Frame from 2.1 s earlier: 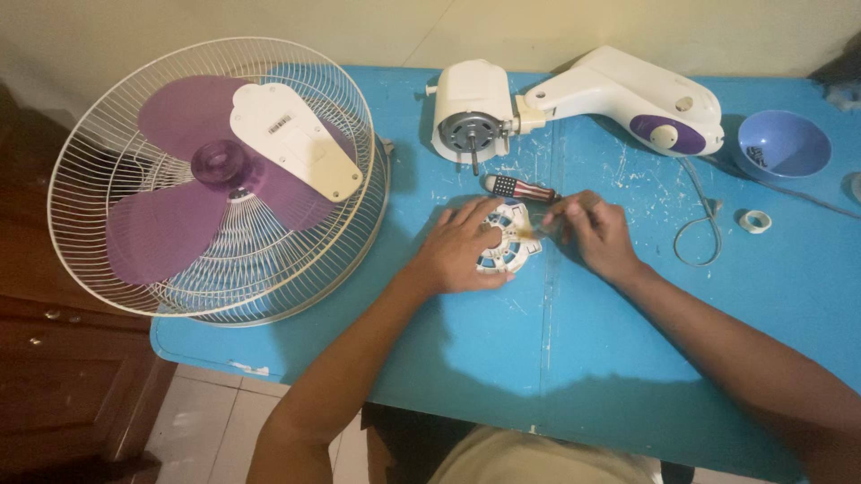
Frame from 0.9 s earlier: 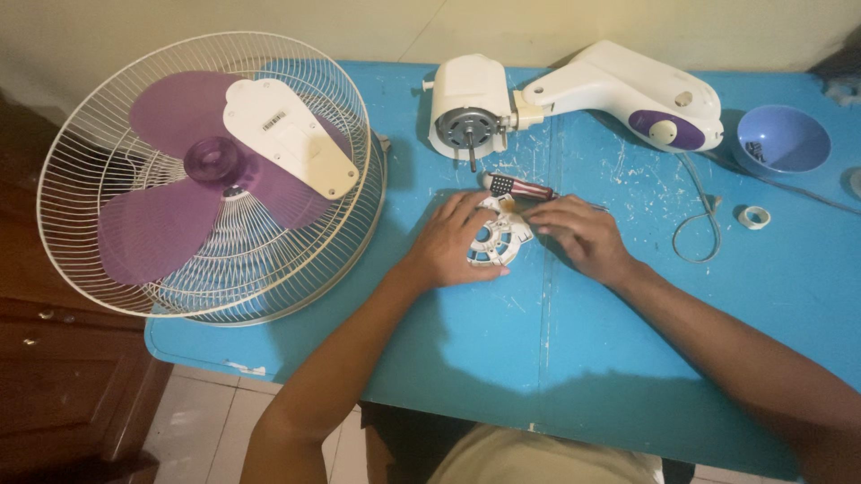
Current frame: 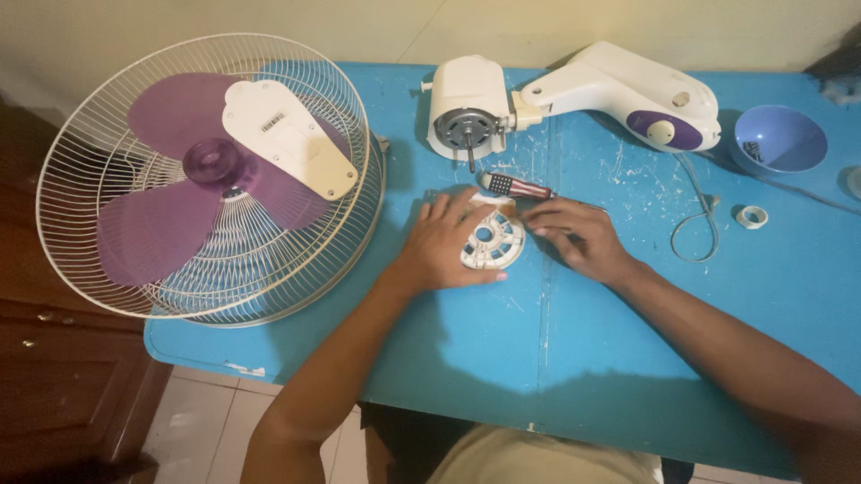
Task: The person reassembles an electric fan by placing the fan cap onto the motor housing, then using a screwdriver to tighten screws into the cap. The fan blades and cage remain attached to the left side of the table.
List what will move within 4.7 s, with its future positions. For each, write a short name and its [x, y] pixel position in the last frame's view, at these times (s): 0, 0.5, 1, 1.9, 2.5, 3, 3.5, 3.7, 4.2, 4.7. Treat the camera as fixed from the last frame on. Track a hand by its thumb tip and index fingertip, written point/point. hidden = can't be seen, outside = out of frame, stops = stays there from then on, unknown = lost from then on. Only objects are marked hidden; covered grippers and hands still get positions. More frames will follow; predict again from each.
small wooden-handled brush: [531, 219] [535, 227] [534, 216] [517, 231] [522, 221] [507, 248] [518, 226] [511, 238] [503, 241] [530, 224]
left hand: [499, 282]/[489, 207] [497, 276]/[481, 196] [498, 268]/[483, 191] [508, 286]/[491, 196] [512, 276]/[480, 191] [509, 273]/[471, 199] stops
right hand: [540, 232]/[530, 226] [541, 231]/[538, 223] [548, 222]/[542, 217] [523, 255]/[510, 243] [530, 249]/[519, 235] [515, 271]/[499, 262] [526, 250]/[514, 234] [526, 264]/[514, 251] [520, 268]/[504, 258] [541, 232]/[535, 224]

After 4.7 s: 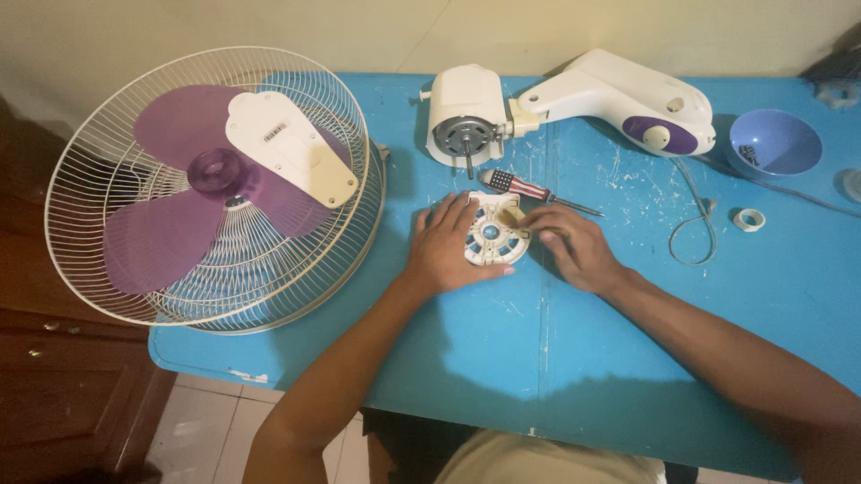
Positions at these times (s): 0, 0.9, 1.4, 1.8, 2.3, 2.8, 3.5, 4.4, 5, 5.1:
round white slotted motor cap: [494, 230] [493, 230] [495, 227] [484, 213] [492, 222] [504, 257] [471, 146] [471, 165] stops
small wooden-handled brush: [529, 227] [549, 238] stops
screwdriver with American flag handle: [530, 190] [530, 190] [530, 190] [531, 203] [535, 222] [528, 222] [521, 222] stops
left hand: [509, 275]/[471, 201] [507, 273]/[469, 199] [499, 276]/[478, 198] [497, 257]/[463, 187] [497, 266]/[474, 198] [489, 297]/[495, 229] [432, 141]/[432, 132] [432, 160]/[434, 153] stops
right hand: [540, 234]/[534, 227] [576, 212]/[568, 206] [547, 215]/[541, 196] [549, 217]/[544, 198] [558, 239]/[533, 216] [533, 247]/[528, 224] [502, 145]/[507, 117] [511, 163]/[509, 144] stops

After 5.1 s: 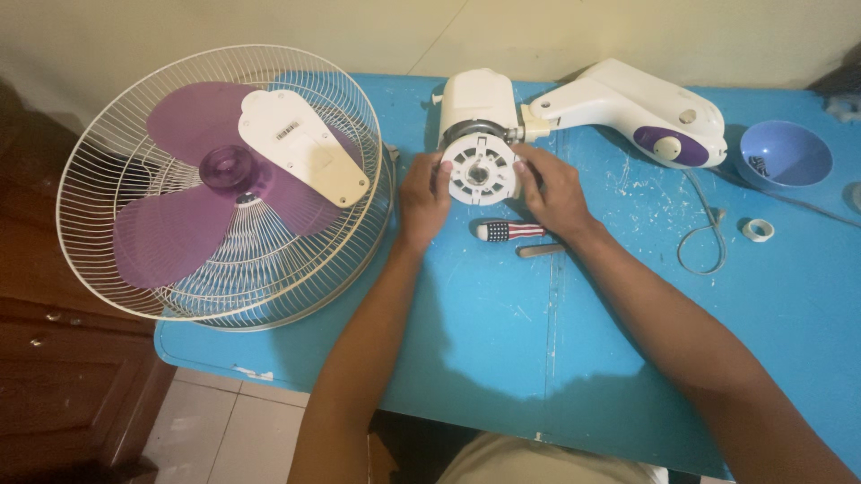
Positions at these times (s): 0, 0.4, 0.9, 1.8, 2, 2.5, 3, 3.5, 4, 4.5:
round white slotted motor cap: [479, 169] [479, 159] [480, 151] [478, 150] [477, 149] [480, 152] [483, 142] [481, 136] stops
white fan motor housing with arm and purple control panel: [583, 108] [583, 108] [583, 108] [583, 108] [583, 108] [583, 108] [583, 94] [578, 82] stops
left hand: [447, 163]/[443, 158] [447, 162]/[440, 151] [447, 163]/[441, 142] [441, 157]/[436, 137] [441, 158]/[438, 137] [447, 153]/[445, 123] [485, 143]/[464, 100] [478, 134]/[464, 100] [476, 131]/[466, 101] [476, 137]/[446, 96]
right hand: [518, 165]/[515, 148] [524, 164]/[518, 134] [519, 165]/[518, 129] [517, 163]/[520, 128] [517, 161]/[520, 129] [511, 153]/[521, 128] [510, 141]/[515, 106] [504, 142]/[509, 106] [503, 139]/[510, 109] [500, 146]/[509, 100]

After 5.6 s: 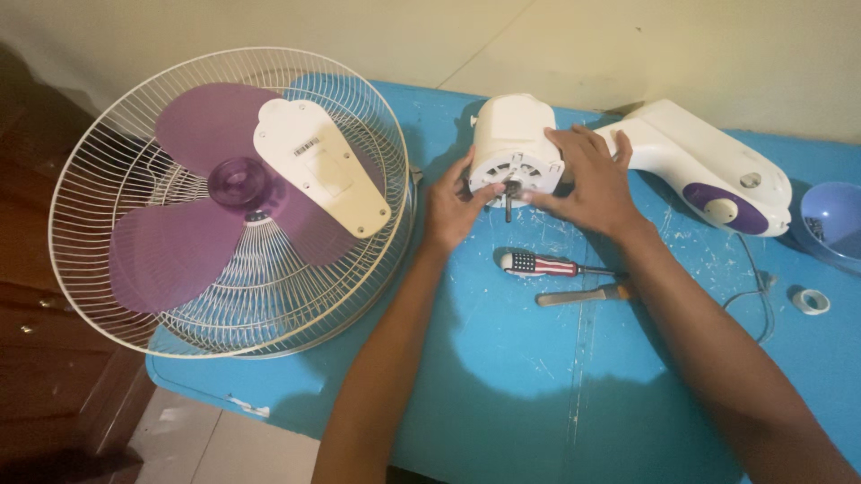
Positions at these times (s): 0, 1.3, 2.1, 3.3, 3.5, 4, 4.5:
left hand: [500, 188]/[474, 147] [489, 196]/[477, 186] [491, 197]/[483, 183] [496, 200]/[483, 194] [492, 200]/[484, 194] [493, 201]/[474, 179] [488, 202]/[481, 187]

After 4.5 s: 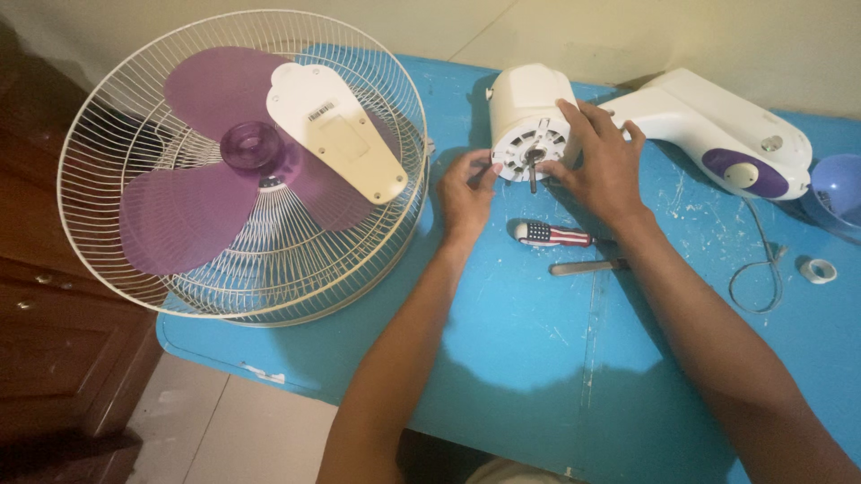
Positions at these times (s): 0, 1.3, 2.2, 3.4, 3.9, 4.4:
round white slotted motor cap: [533, 148] [532, 148] [533, 148] [530, 142] [530, 106] [518, 81]
white fan motor housing with arm and purple control panel: [644, 112] [645, 112] [645, 116] [646, 112] [667, 104] [672, 97]
left hand: [498, 170]/[490, 156] [502, 164]/[487, 141] [502, 161]/[492, 145] [487, 135]/[484, 118] [549, 160]/[477, 92] [536, 128]/[505, 86]
right hand: [539, 174]/[565, 104] [540, 173]/[563, 104] [542, 162]/[564, 104] [565, 176]/[567, 106] [574, 137]/[567, 86] [553, 104]/[545, 64]

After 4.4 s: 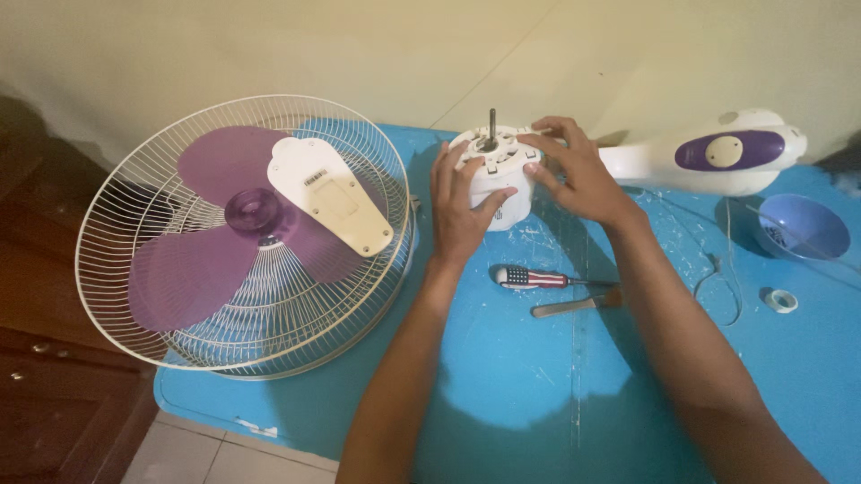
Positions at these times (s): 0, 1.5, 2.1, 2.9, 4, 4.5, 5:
round white slotted motor cap: [492, 153] [495, 151] [491, 149] [502, 154] [499, 158] [507, 162] [511, 165]
left hand: [512, 192]/[480, 158] [499, 188]/[488, 161] [528, 192]/[457, 138] [534, 193]/[485, 151] [532, 200]/[458, 155] [535, 205]/[473, 162] [533, 204]/[479, 165]
right hand: [524, 171]/[516, 138] [504, 182]/[494, 162] [504, 179]/[495, 160] [520, 189]/[505, 170] [539, 190]/[541, 125] [594, 187]/[586, 148] [602, 193]/[599, 147]

